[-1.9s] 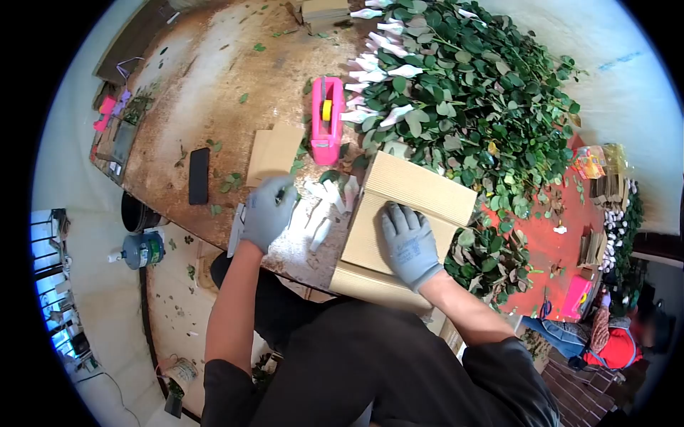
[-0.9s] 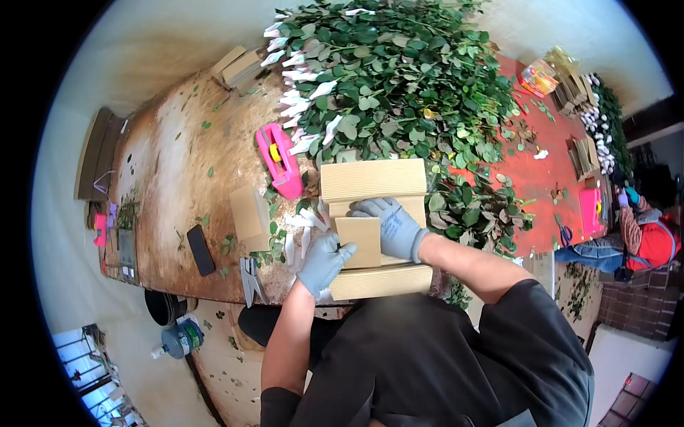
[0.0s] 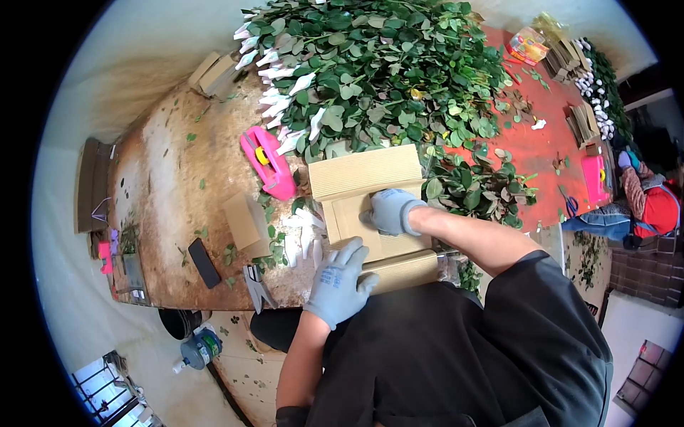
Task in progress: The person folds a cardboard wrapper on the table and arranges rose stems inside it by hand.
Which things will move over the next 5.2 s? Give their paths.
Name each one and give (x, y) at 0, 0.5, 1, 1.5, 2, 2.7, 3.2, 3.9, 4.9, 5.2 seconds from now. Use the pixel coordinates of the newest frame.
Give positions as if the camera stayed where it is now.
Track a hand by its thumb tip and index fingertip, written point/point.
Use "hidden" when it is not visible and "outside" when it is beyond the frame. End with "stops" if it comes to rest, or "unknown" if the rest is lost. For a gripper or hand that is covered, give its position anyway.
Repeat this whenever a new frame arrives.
corrugated cardboard wrapper: (372, 213) (373, 213) (371, 206) (368, 192) (369, 194) (372, 209) (372, 209) (372, 198) (373, 201) (373, 206)
leafy pink rose stem: hidden hidden (388, 97) (417, 210) (414, 223) (418, 249) (419, 248) (409, 243) stops
leafy pink rose stem: hidden hidden hidden hidden hidden hidden hidden (362, 60) (362, 18) (414, 186)
left hand: (370, 276)/(364, 251) (363, 272)/(364, 249) (363, 271)/(367, 250) (361, 277)/(363, 251) (362, 272)/(361, 268) (347, 267)/(340, 259) (301, 265)/(296, 255) (362, 278)/(364, 268) stops
right hand: (365, 218)/(379, 218) (341, 152)/(342, 139) (378, 93)/(377, 90) (413, 216)/(416, 208) (366, 233)/(363, 221) (377, 252)/(363, 246) (373, 251)/(359, 245) (320, 57)/(317, 51) (368, 3)/outside (425, 183)/(420, 173)

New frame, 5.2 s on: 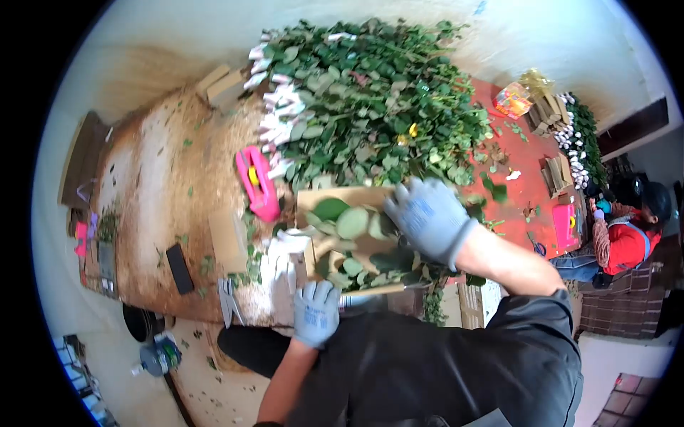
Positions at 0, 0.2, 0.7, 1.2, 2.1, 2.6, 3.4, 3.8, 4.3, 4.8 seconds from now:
corrugated cardboard wrapper: (351, 237) (349, 227) (349, 228) (349, 231) (349, 228) (344, 231) (349, 226) (347, 213) stops
leafy pink rose stem: (390, 222) (388, 263) (389, 261) (383, 264) (383, 268) (373, 269) stops
leafy pink rose stem: hidden hidden hidden hidden hidden hidden (423, 16) (391, 243) (363, 245) (388, 247)
left hand: (335, 304)/(336, 294) (333, 300)/(332, 297) (335, 301)/(333, 298) (309, 279)/(308, 268) (332, 304)/(336, 287) stops
right hand: (401, 218)/(398, 210) (409, 266)/(403, 257) (341, 267)/(335, 258) (343, 278)/(335, 262) (345, 275)/(336, 263) (330, 174)/(319, 163) (442, 35)/(439, 20) (401, 243)/(396, 232) (365, 248)/(367, 242) (402, 251)/(400, 244)

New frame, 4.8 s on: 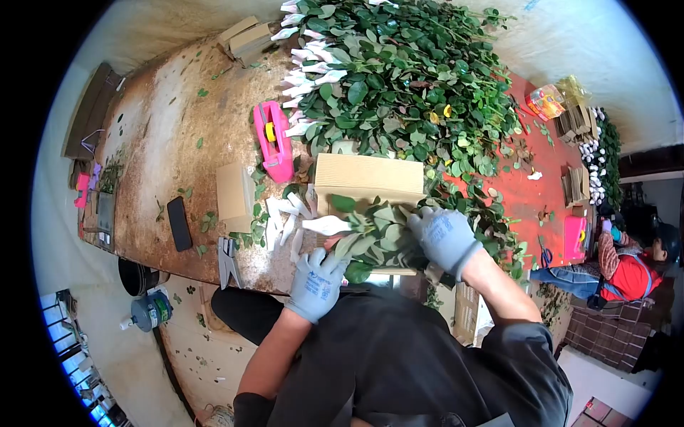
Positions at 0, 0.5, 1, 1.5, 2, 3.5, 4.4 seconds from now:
leafy rose stem with small sleeved bud: hidden hidden hidden hidden hidden (432, 102) (405, 133)
left hand: (337, 275)/(345, 258) (339, 274)/(348, 256) (324, 239)/(325, 223) (278, 241)/(273, 226) (337, 275)/(354, 250) (338, 275)/(349, 248) (339, 275)/(347, 251)
right hand: (422, 234)/(421, 226) (361, 228)/(361, 217) (364, 239)/(353, 220) (358, 230)/(349, 218) (360, 243)/(350, 222) (426, 83)/(420, 72) (416, 141)/(415, 132)

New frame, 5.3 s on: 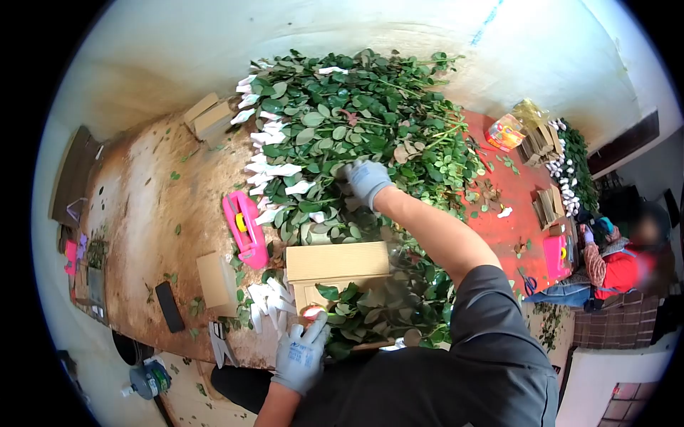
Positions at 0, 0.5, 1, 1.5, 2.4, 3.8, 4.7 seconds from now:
leafy pink rose stem: (358, 174) (364, 145) (386, 288) (398, 299) (389, 293) (386, 291) (374, 297)
left hand: (319, 350)/(326, 329) (320, 351)/(326, 330) (322, 353)/(325, 329) (321, 352)/(329, 328) (297, 310)/(298, 297) (324, 335)/(327, 318) (320, 329)/(326, 309)
right hand: (354, 177)/(352, 171) (369, 155)/(368, 137) (401, 296)/(387, 286) (352, 313)/(350, 304) (331, 304)/(326, 291) (336, 304)/(329, 292) (349, 193)/(350, 173)

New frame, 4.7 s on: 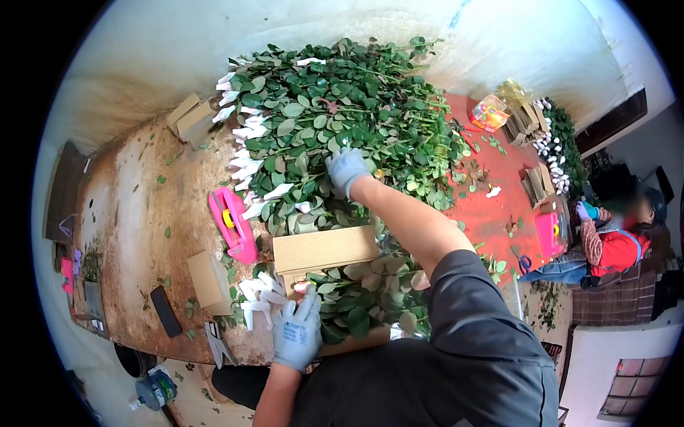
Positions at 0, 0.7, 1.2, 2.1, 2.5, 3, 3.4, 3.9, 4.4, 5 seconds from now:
leafy pink rose stem: (374, 280) (374, 280) (374, 280) (374, 280) hidden hidden hidden (358, 292) (358, 291) hidden
leafy pink rose stem: (347, 171) (374, 260) (379, 281) (379, 269) (371, 273) stops
left hand: (312, 319)/(317, 298) (314, 320)/(316, 301) (316, 318)/(319, 301) (249, 298)/(250, 291) (302, 299)/(291, 283) (310, 294)/(302, 285) (297, 303)/(287, 292) (323, 349)/(322, 329) (317, 345)/(321, 327) (319, 343)/(313, 315)
right hand: (333, 181)/(333, 161) (391, 267)/(383, 258) (349, 294)/(350, 285) (324, 280)/(322, 273) (317, 289)/(322, 279) (305, 293)/(311, 280) (308, 293)/(311, 281) (324, 307)/(321, 299) (327, 306)/(322, 298) (326, 289)/(324, 285)

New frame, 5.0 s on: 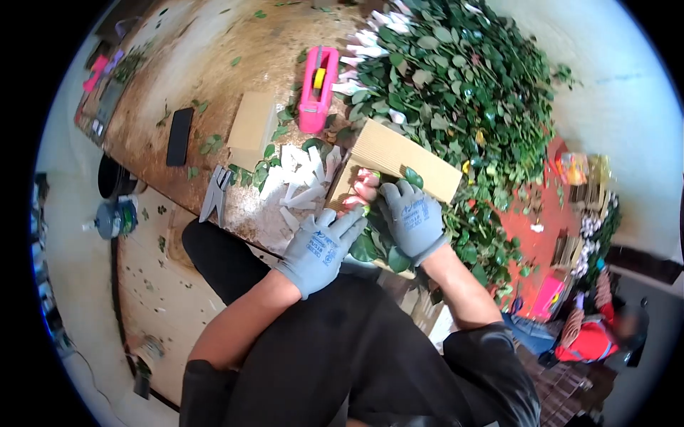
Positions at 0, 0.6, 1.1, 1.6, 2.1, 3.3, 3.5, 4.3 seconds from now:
pile of white bud sleeves: (300, 178) (300, 178) (300, 178) (315, 182) (318, 177) hidden hidden hidden
left hand: (341, 251)/(358, 218) (340, 255)/(358, 223) (293, 225)/(297, 200) (290, 203)/(317, 159) (303, 186)/(319, 166) (255, 197)/(246, 190) (276, 190)/(267, 184) (168, 262)/(154, 257)
right hand: (388, 202)/(389, 196) (379, 201)/(379, 191) (384, 243)/(390, 227) (367, 260)/(376, 246) (374, 260)/(382, 246) (362, 255)/(368, 239) (370, 267)/(376, 254) (351, 269)/(354, 259)

